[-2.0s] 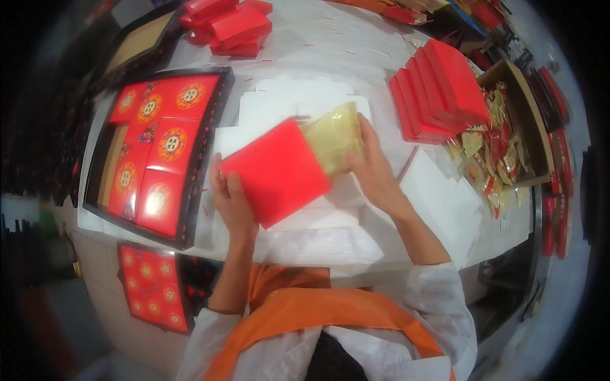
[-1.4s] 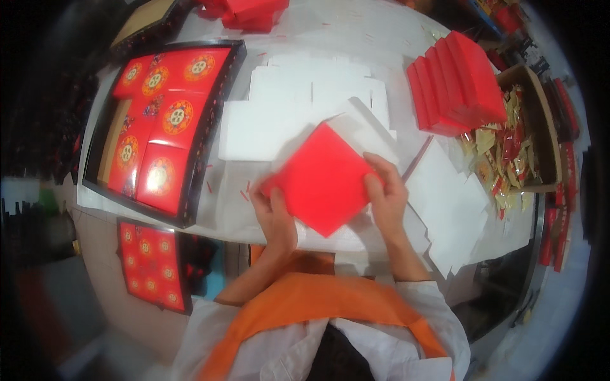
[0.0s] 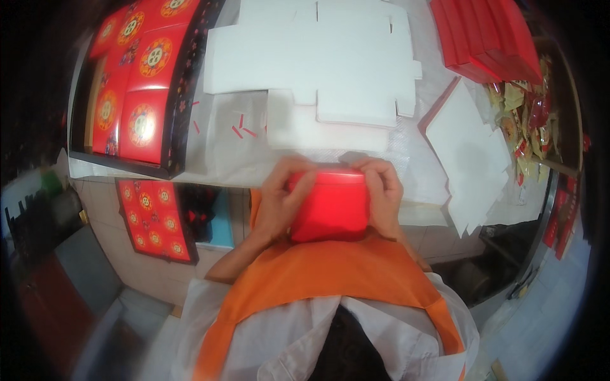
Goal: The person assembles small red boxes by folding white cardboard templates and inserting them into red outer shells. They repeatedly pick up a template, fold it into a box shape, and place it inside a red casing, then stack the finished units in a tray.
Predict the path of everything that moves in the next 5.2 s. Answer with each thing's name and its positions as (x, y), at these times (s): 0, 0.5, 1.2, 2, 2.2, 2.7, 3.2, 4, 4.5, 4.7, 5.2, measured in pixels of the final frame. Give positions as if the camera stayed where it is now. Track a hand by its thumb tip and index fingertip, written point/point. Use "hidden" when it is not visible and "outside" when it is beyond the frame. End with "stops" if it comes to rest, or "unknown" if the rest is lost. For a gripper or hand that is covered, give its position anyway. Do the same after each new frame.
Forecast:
small red box with round emblem: (330, 204) (330, 205) (322, 159) (77, 109) (85, 90) (99, 75) (90, 77) stops
left hand: (310, 176)/(309, 170) (310, 181)/(309, 179) (320, 211)/(351, 161) (92, 116)/(75, 95) (100, 103)/(84, 82) (103, 80)/(92, 96) (141, 63)/(124, 52) (231, 77)/(209, 64) (209, 58)/(207, 62) (198, 45)/(199, 51) (231, 46)/(234, 30)
right hand: (366, 172)/(363, 170) (365, 178)/(363, 181) (378, 76)/(376, 90) (298, 31)/(295, 26) (301, 31)/(297, 28) (301, 32)/(296, 31) (336, 48)/(335, 37) (404, 72)/(418, 57) (405, 71)/(418, 57) (417, 69)/(427, 55) (412, 73)/(429, 54)

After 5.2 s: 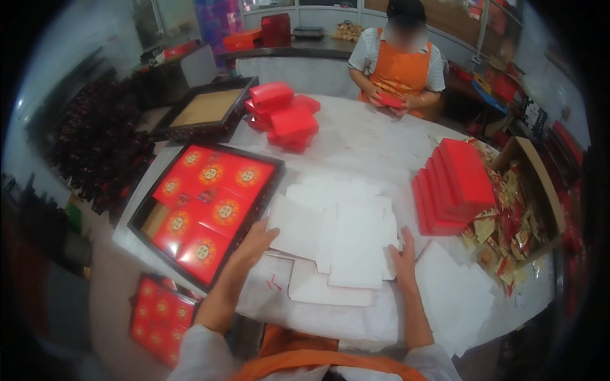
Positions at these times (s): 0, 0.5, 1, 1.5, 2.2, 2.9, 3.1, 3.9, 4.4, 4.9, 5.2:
red and white folding carton: (334, 238) (353, 254) (340, 282) (338, 293) (329, 320) (330, 314) (326, 308) (325, 340) stops
left hand: (280, 227)/(283, 216) (268, 268)/(285, 250) (327, 279)/(318, 270) (327, 288)/(316, 282) (324, 313)/(323, 306) (325, 304)/(324, 300) (327, 299)/(327, 290) (299, 319)/(301, 313) (315, 316)/(309, 305) (312, 315)/(313, 314) (310, 320)/(308, 319)
right hand: (395, 248)/(408, 230) (416, 261)/(413, 258) (382, 286)/(379, 269) (370, 281)/(360, 270) (349, 305)/(340, 290) (349, 313)/(343, 290) (351, 313)/(347, 285) (360, 319)/(349, 315) (361, 314)/(360, 307) (357, 311)/(351, 312) (358, 315)/(349, 318)

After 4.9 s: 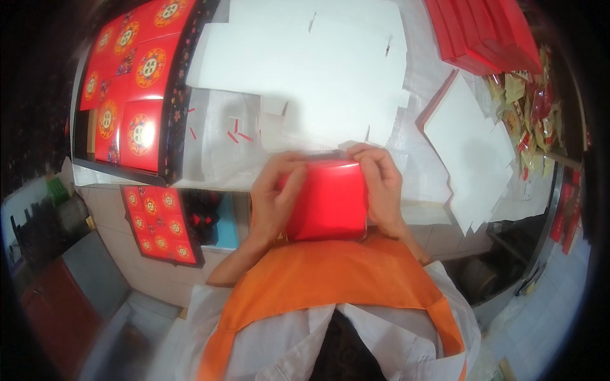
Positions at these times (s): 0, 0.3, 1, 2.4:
red and white folding carton: (325, 199) (328, 202) (330, 160) (299, 94)
left hand: (299, 171)/(300, 170) (297, 179)/(295, 179) (304, 141)/(305, 94) (256, 92)/(231, 71)
right hand: (365, 160)/(355, 161) (366, 167)/(354, 171) (447, 108)/(456, 83) (393, 71)/(408, 38)

